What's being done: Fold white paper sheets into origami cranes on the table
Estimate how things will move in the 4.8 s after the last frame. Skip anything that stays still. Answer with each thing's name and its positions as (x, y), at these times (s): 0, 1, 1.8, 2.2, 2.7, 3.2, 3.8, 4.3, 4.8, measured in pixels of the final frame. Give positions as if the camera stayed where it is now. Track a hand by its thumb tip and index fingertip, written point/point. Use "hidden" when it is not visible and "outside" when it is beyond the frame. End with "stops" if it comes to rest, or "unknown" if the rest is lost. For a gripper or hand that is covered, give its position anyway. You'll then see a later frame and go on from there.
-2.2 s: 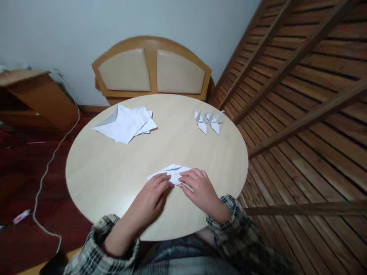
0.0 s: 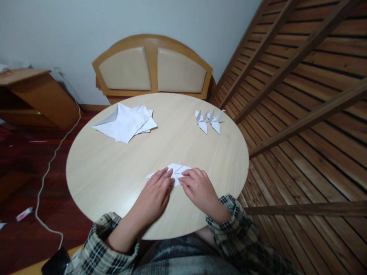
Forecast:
partly folded white origami paper: (175, 173) (179, 182) (176, 185) (173, 187) (170, 186) (175, 174) stops
left hand: (170, 188)/(174, 183) (172, 194)/(179, 189) (170, 190)/(173, 182) (168, 189)/(170, 170) (159, 187)/(168, 182) (159, 187)/(173, 181) (163, 185)/(170, 182) (163, 183)/(169, 180) (160, 182)/(167, 184)
right hand: (182, 183)/(178, 182) (186, 175)/(188, 172) (181, 180)/(183, 182) (179, 186)/(179, 185) (181, 190)/(176, 191) (185, 179)/(181, 180) (182, 182)/(178, 180) (184, 178)/(179, 178) (183, 181)/(177, 182)

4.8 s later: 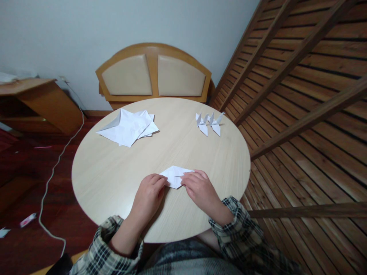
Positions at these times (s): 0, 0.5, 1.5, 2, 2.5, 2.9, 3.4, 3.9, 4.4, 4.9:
left hand: (162, 185)/(170, 187) (167, 186)/(170, 185) (170, 189)/(175, 186) (169, 188)/(176, 183) (174, 194)/(182, 187) (173, 192)/(179, 184) (173, 190)/(177, 185) (173, 190)/(174, 188) (173, 192)/(175, 187) (163, 190)/(171, 187)

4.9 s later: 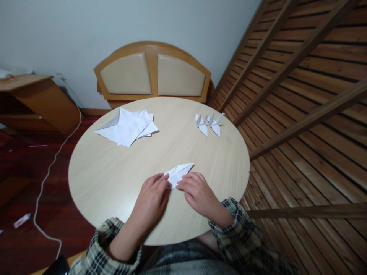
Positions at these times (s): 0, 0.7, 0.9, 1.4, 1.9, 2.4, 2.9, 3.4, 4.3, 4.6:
left hand: (162, 191)/(170, 188) (164, 192)/(171, 190) (170, 191)/(171, 190) (168, 187)/(171, 182) (164, 187)/(172, 185) stops
right hand: (185, 190)/(175, 189) (181, 187)/(179, 186) (182, 185)/(180, 186) (185, 186)/(177, 183) (184, 185)/(178, 183) (185, 188)/(176, 186) (185, 188)/(175, 186) (188, 184)/(179, 184) (193, 181)/(187, 184) (192, 179)/(186, 176)

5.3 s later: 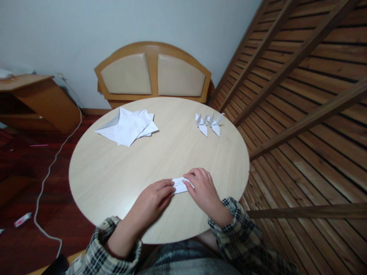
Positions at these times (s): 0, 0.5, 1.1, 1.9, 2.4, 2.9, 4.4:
partly folded white origami paper: (179, 185) (180, 187) (177, 187) (177, 189) (177, 192) (172, 183) (170, 185)
left hand: (172, 194)/(177, 190) (172, 195)/(178, 193) (170, 192)/(176, 190) (172, 191)/(173, 188) (175, 191)/(175, 192) (165, 181)/(169, 180) (177, 193)/(171, 184)
right hand: (185, 181)/(183, 177) (184, 182)/(185, 181) (182, 186)/(177, 185) (180, 189)/(179, 189) (183, 188)/(178, 187) (187, 186)/(181, 181) (184, 190)/(178, 189)

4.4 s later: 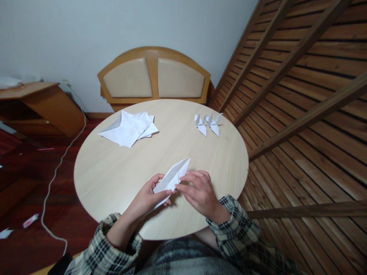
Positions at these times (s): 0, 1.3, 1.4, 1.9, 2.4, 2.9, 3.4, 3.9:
partly folded white origami paper: (169, 183) (172, 192) (173, 194) (169, 197) (174, 200) (175, 207) (169, 190) (168, 181)
left hand: (175, 191)/(170, 183) (171, 184)/(164, 195) (171, 184)/(164, 196) (170, 185)/(165, 198) (174, 190)/(169, 202) (176, 196)/(166, 209) (168, 183)/(163, 195) (166, 180)/(165, 184)
right hand: (183, 188)/(176, 187) (183, 189)/(172, 176) (185, 189)/(171, 176) (183, 194)/(168, 182) (186, 190)/(175, 169) (191, 186)/(180, 168) (191, 178)/(189, 160) (179, 190)/(175, 170)

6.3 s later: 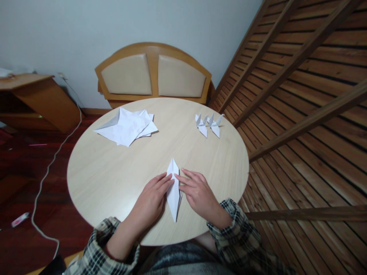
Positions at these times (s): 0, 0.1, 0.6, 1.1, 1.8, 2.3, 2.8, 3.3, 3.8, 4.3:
right hand: (186, 189)/(176, 190) (185, 189)/(175, 191) (186, 189)/(175, 189) (187, 188)/(175, 188) (186, 187)/(177, 188) (185, 187)/(173, 181) (183, 188)/(172, 179) (185, 186)/(176, 180) stops

